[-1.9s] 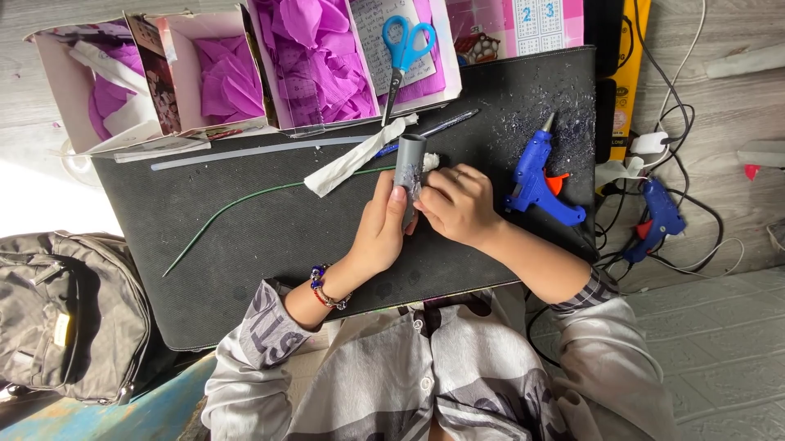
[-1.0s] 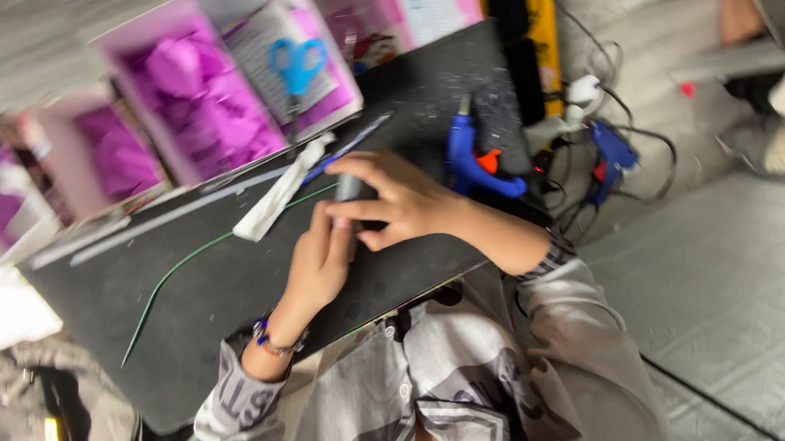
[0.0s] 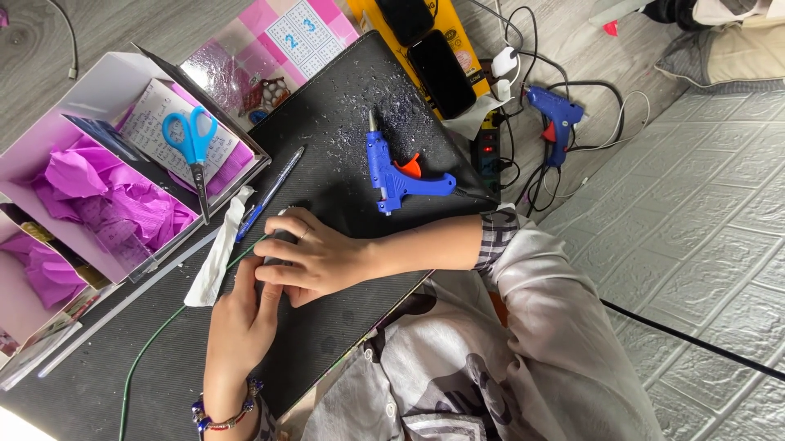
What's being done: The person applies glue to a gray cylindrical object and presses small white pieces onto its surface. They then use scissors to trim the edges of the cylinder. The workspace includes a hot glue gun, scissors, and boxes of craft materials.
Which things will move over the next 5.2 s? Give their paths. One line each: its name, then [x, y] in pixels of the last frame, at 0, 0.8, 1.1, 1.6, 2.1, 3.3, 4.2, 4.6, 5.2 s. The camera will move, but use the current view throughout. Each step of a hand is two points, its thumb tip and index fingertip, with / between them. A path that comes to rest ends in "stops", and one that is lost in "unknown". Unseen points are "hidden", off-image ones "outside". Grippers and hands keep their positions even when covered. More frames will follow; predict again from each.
gray plastic tube: [277, 262] [275, 258] [276, 271] [381, 241] [287, 275] [276, 292] [284, 286] [277, 299] [273, 302]
left hand: [277, 276]/[272, 264] [272, 273]/[267, 263] [265, 273]/[272, 272] [225, 341]/[276, 272] [300, 293]/[292, 271] [289, 309]/[286, 276] [291, 304]/[293, 282] [290, 321]/[298, 289] [288, 327]/[296, 303]
right hand: [278, 283]/[261, 271] [275, 282]/[268, 274] [284, 282]/[262, 274] [415, 235]/[355, 183] [300, 297]/[266, 270] [295, 308]/[267, 282] [298, 290]/[269, 284] [295, 318]/[257, 299] [284, 304]/[259, 289]

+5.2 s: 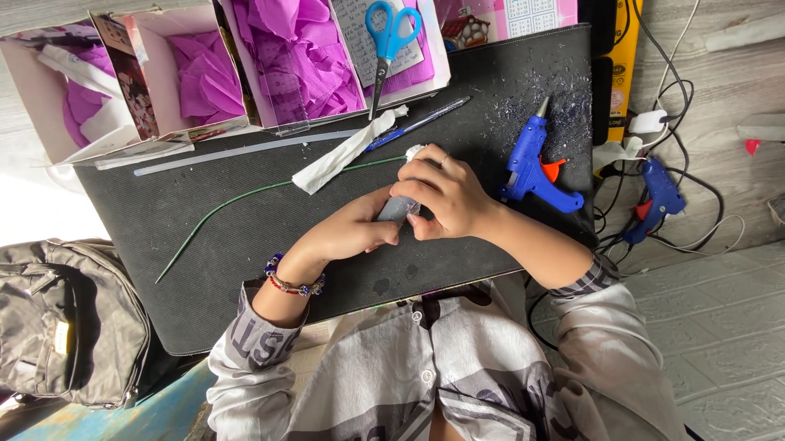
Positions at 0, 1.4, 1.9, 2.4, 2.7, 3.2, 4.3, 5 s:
gray plastic tube: [396, 208] [408, 183] [413, 187] [420, 185] [428, 184] [418, 186] [411, 203] [408, 204]
left hand: [398, 237]/[412, 221] [415, 236]/[430, 200] [429, 223]/[419, 164] [424, 223]/[427, 176] [434, 224]/[438, 180] [432, 218]/[424, 178] [409, 188]/[421, 168] [395, 184]/[415, 164]
right hand: [407, 215]/[392, 190] [440, 237]/[453, 179] [425, 199]/[438, 201] [427, 202]/[445, 202] [437, 195]/[457, 190] [426, 197]/[439, 186] [447, 232]/[438, 198] [417, 214]/[429, 199]

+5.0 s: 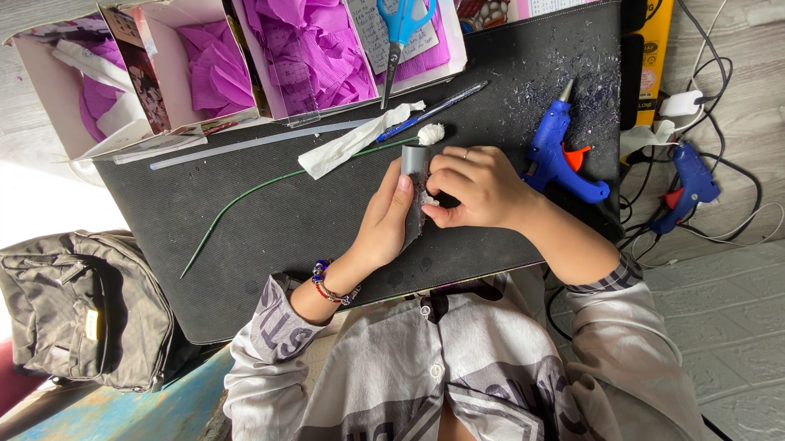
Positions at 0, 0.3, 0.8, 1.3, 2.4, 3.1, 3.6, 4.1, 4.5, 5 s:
gray plastic tube: [413, 196] [414, 196] [412, 197] [415, 200] [417, 193] [418, 193] [408, 198] [413, 203] [407, 200] [405, 179]
left hand: [399, 175]/[421, 154] [406, 172]/[424, 158] [406, 173]/[429, 153] [406, 172]/[419, 141] [417, 173]/[413, 120] [417, 179]/[417, 127] [414, 173]/[415, 123] [411, 175]/[417, 124] [392, 176]/[398, 124] [407, 162]/[390, 114]
right hand: [422, 206]/[435, 190] [424, 195]/[435, 194] [426, 206]/[425, 143] [424, 215]/[414, 142] [424, 209]/[412, 178] [434, 204]/[415, 174] [418, 211]/[402, 159] [433, 211]/[421, 175] [418, 217]/[436, 194] [417, 189]/[422, 184]

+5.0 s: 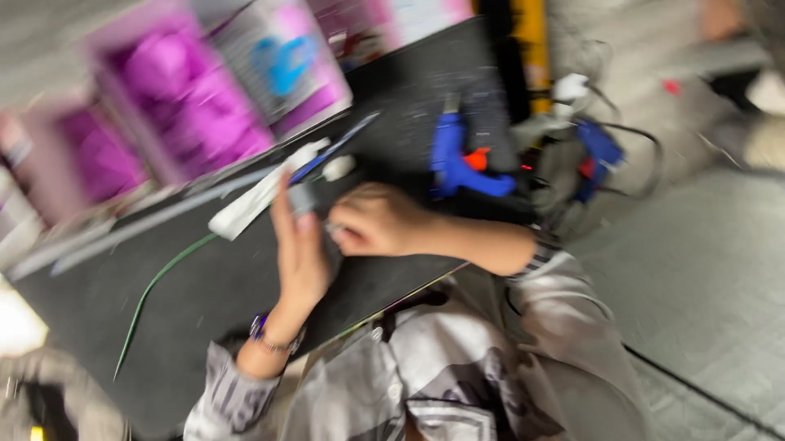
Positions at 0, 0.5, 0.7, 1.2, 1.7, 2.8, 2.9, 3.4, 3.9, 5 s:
gray plastic tube: [314, 227] [331, 240] [326, 241] [334, 248] [336, 260] [294, 270] [297, 265] [297, 282] [295, 279] [284, 293]
small white scrap of dried glue: [337, 244] [343, 240] [341, 241] [345, 249] hidden [308, 262] [311, 257] [310, 277] [303, 284] [335, 281]
left hand: [308, 212]/[285, 169] [320, 228]/[299, 184] [311, 228]/[289, 187] [321, 235]/[304, 188] [331, 232]/[331, 196] [276, 246]/[294, 199] [277, 243]/[286, 199] [280, 245]/[296, 202] [286, 253]/[313, 215] [258, 260]/[299, 214]
right hand: [332, 232]/[337, 225] [354, 232]/[355, 240] [354, 255]/[353, 242] [347, 248]/[363, 249] [355, 253]/[368, 258] [303, 282]/[318, 261] [305, 268]/[319, 256] [304, 277]/[320, 277] [301, 293]/[302, 268] [321, 260]/[318, 278]

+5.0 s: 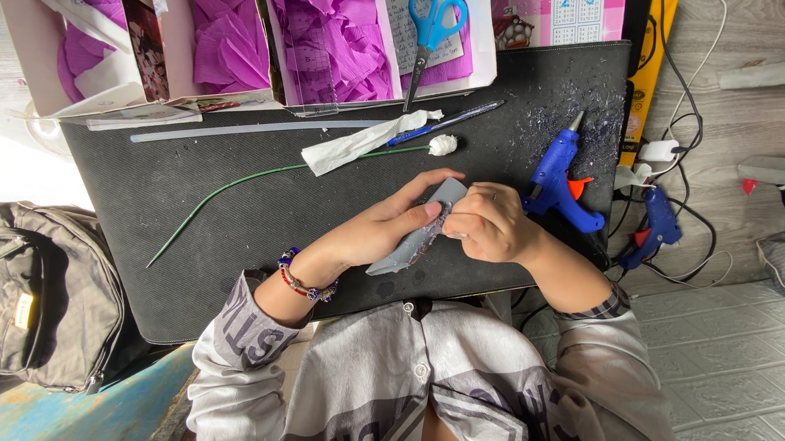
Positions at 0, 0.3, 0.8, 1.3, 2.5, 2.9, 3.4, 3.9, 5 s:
gray plastic tube: [420, 228] [416, 215] [416, 210] [412, 205] [407, 210] [406, 213] [410, 212] [414, 210] [419, 214]
small white scrap of dried glue: [462, 235] [491, 212] [486, 194] [481, 178] hidden hidden [510, 179] hidden [486, 157]
left hand: [421, 186]/[453, 160] [422, 189]/[452, 154] [407, 181]/[449, 144] [400, 172]/[441, 129] [403, 174]/[441, 134] [402, 174]/[440, 133] [406, 177]/[443, 134] [409, 182]/[435, 128] [413, 186]/[439, 130]
right hand: [460, 210]/[443, 227] [487, 214]/[470, 211] [478, 201]/[462, 196] [475, 183]/[459, 169] [465, 199]/[455, 196] [469, 201]/[476, 192] [535, 165]/[490, 182] [494, 177]/[483, 179] [483, 167]/[481, 149]

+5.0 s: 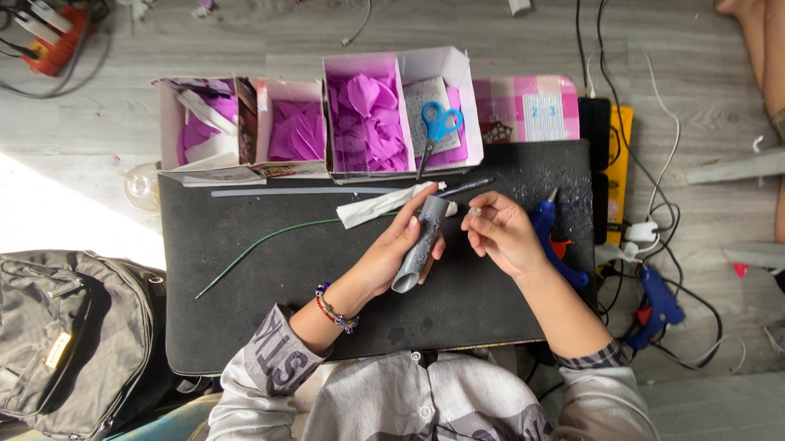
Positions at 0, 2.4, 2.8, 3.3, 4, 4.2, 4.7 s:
gray plastic tube: [421, 243] [409, 273] [402, 257] [471, 273] [448, 214] [425, 213] [423, 227]
left hand: [416, 218]/[435, 183] [412, 250]/[433, 223] [406, 237]/[427, 207] [455, 256]/[498, 175] [449, 216]/[466, 159] [437, 225]/[438, 185] [431, 234]/[430, 200]
right hand: [473, 218]/[470, 205] [256, 34]/outside [554, 251]/[508, 155] [534, 332]/[535, 276] [451, 233]/[473, 228] [434, 232]/[437, 228] [425, 235]/[420, 248]

